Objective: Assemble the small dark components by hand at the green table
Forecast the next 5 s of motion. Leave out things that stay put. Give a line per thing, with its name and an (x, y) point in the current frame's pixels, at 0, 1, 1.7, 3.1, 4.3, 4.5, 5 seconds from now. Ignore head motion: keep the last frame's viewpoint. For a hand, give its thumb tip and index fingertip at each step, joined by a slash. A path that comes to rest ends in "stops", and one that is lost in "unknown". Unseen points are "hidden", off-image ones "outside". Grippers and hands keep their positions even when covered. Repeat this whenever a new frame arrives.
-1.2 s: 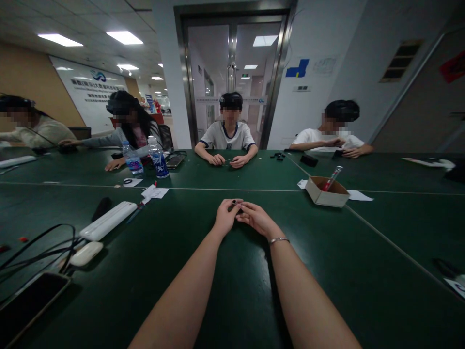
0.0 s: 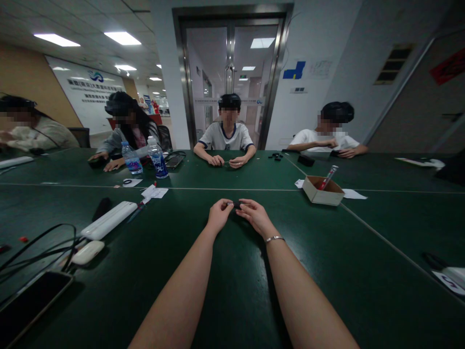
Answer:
left hand: (232, 205)/(233, 204) (232, 203)/(232, 207) (232, 200)/(230, 210) (230, 200)/(229, 213) (228, 202)/(230, 201) stops

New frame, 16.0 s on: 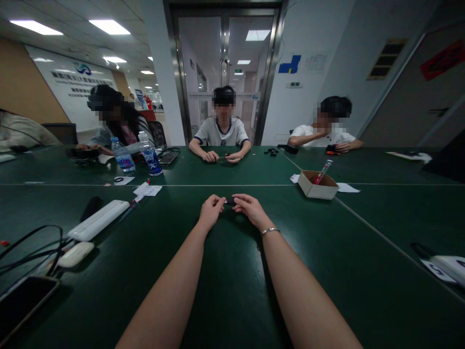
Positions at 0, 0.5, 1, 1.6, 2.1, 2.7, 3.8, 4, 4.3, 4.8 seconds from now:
right hand: (233, 200)/(233, 197) (233, 200)/(233, 198) (233, 204)/(232, 197) (232, 209)/(231, 200) (232, 208)/(232, 199) (233, 203)/(233, 197) stops

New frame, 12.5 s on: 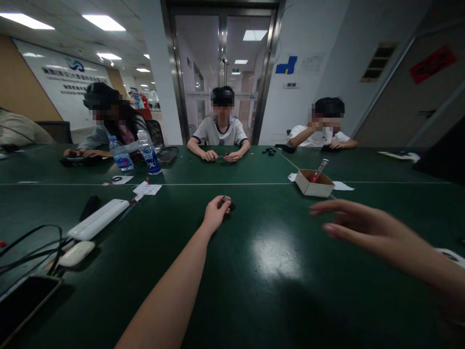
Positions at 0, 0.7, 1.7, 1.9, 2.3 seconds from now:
right hand: (297, 216)/(294, 210) (231, 202)/(232, 195) stops

